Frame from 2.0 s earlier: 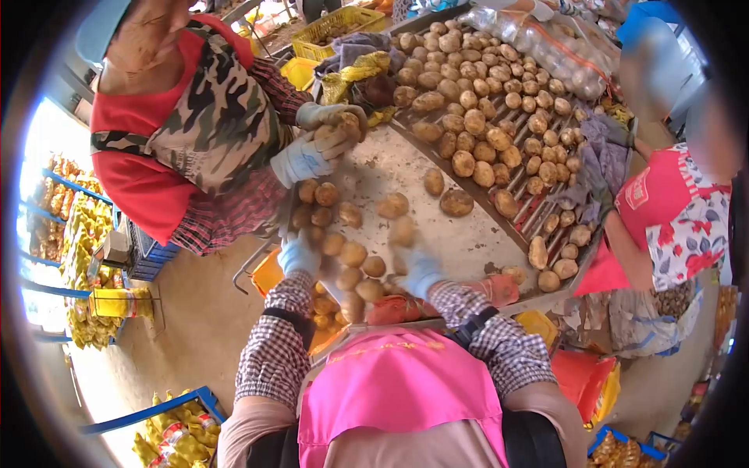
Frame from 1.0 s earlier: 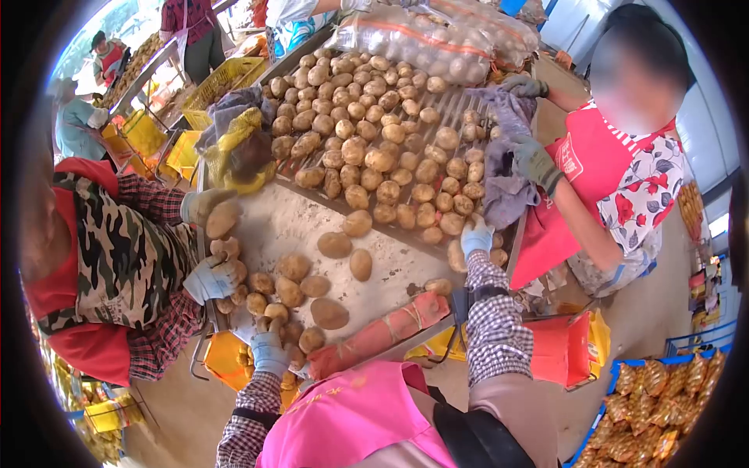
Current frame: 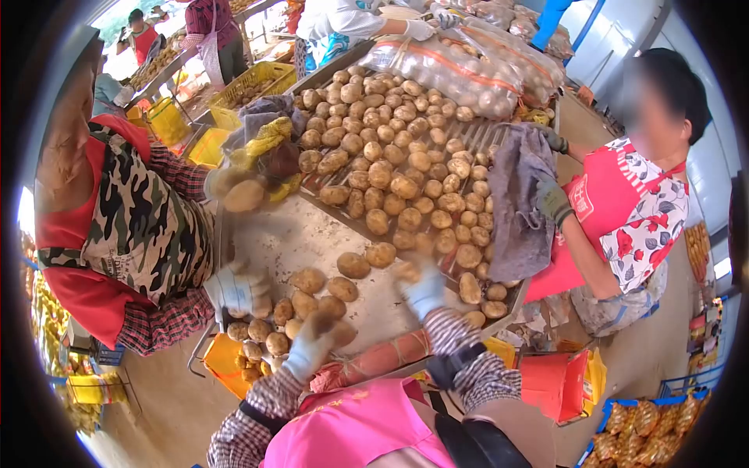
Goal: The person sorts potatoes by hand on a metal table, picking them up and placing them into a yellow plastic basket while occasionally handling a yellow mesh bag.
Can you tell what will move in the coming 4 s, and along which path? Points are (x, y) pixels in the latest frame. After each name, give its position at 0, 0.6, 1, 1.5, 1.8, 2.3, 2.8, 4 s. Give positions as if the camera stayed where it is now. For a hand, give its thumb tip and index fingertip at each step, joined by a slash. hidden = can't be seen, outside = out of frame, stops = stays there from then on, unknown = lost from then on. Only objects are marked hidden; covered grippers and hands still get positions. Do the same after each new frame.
yellow-orange mesh bag: (236, 367) (236, 367) (236, 367) (236, 367) (236, 367) (236, 367) (241, 359) (244, 392)
oblong brown potato: (339, 335) (298, 352) (297, 315) hidden hidden hidden hidden hidden
small round potato: hidden hidden hidden (374, 344) (460, 402) hidden hidden hidden
oval tan potato: (405, 271) (368, 260) (368, 260) hidden hidden hidden hidden hidden
left hand: (332, 330)/(330, 316) (281, 315)/(301, 306) (256, 289)/(285, 283) (320, 351)/(324, 331) (316, 357)/(305, 324) (314, 363)/(307, 335) (255, 373)/(248, 364) (303, 351)/(289, 320)
right hand: (405, 265)/(404, 256) (375, 211)/(389, 187) (316, 312)/(311, 295) (384, 329)/(362, 339) (475, 390)/(471, 393) (415, 315)/(423, 280) (305, 346)/(288, 328) (325, 313)/(324, 300)

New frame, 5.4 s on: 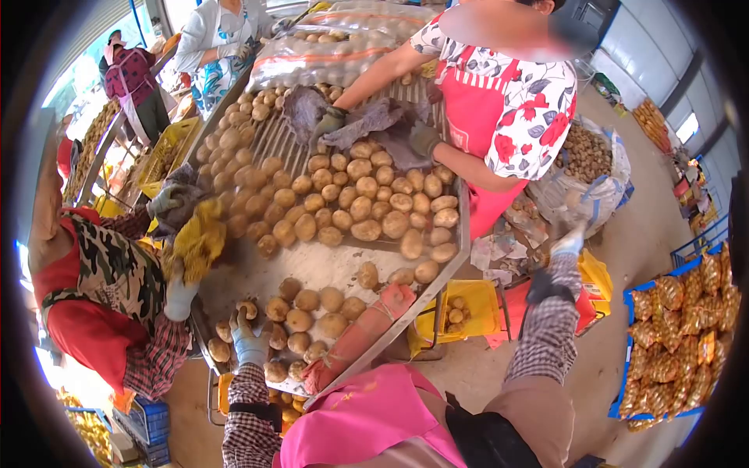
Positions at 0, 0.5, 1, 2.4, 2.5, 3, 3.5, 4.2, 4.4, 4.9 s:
left hand: (269, 328)/(243, 308) (295, 331)/(270, 307) (289, 330)/(258, 304) (246, 389)/(233, 384) (249, 383)/(233, 377) (285, 334)/(258, 313) (264, 384)/(246, 377) (269, 330)/(257, 318) (272, 304)/(258, 290) (259, 254)/(242, 239)
right hand: (551, 212)/(543, 214) (410, 219)/(416, 211) (605, 245)/(599, 240) (285, 251)/(290, 241) (314, 205)/(325, 186) (314, 283)/(307, 255) (279, 316)/(275, 301) (315, 312)/(301, 297) (303, 303)/(292, 287) (313, 217)/(318, 203)

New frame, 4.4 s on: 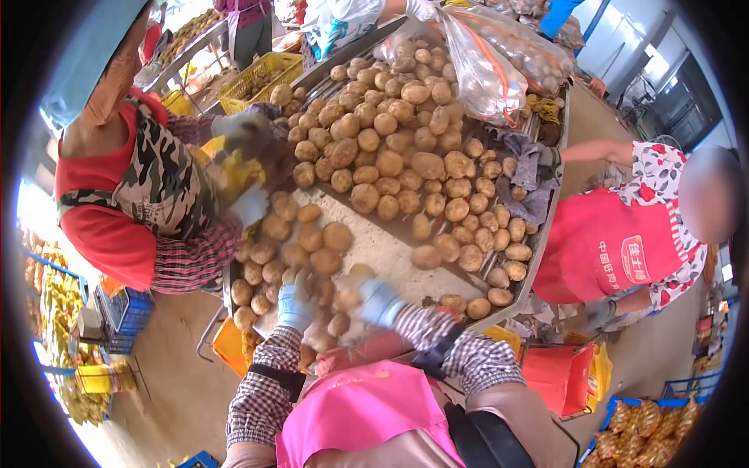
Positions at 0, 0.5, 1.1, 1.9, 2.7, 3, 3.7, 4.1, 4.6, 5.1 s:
yellow-orange mesh bag: (239, 349) (239, 349) (239, 349) (239, 349) (239, 349) (239, 349) (239, 349) (199, 367) (206, 378) (216, 361)
round tan potato: hidden hidden hidden hidden hidden hidden (261, 336) (260, 355) hidden hidden
left hand: (317, 289)/(308, 269) (322, 231)/(311, 207) (333, 226)/(329, 208) (338, 250)/(333, 231) (344, 270)/(340, 258) (314, 291)/(308, 269) (258, 339)/(249, 327) (252, 361)/(250, 355) (238, 380)/(236, 376) (245, 348)/(267, 332)
right hand: (350, 303)/(346, 282) (397, 220)/(407, 206) (451, 213)/(468, 208) (416, 241)/(429, 237) (645, 339)/(640, 339) (415, 307)/(417, 281) (304, 303)/(292, 285) (288, 297)/(285, 274) (262, 351)/(259, 329) (268, 350)/(264, 326)

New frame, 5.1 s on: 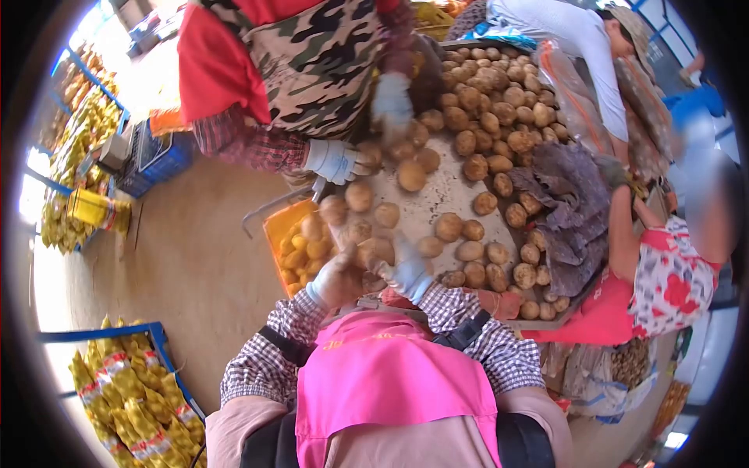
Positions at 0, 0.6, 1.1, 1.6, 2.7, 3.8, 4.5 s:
yellow-orange mesh bag: (300, 248) (309, 260) stops
left hand: (349, 249)/(378, 243) (307, 274)/(299, 268) (294, 287)/(288, 284) (310, 248)/(308, 244) (287, 293)/(286, 290) (287, 261)/(272, 256) (279, 267)/(275, 279)
right hand: (368, 262)/(372, 236) (411, 257)/(416, 232) (467, 125)/(482, 105) (461, 169)/(463, 153) (386, 251)/(397, 210) (352, 251)/(361, 222) (284, 326)/(287, 323)

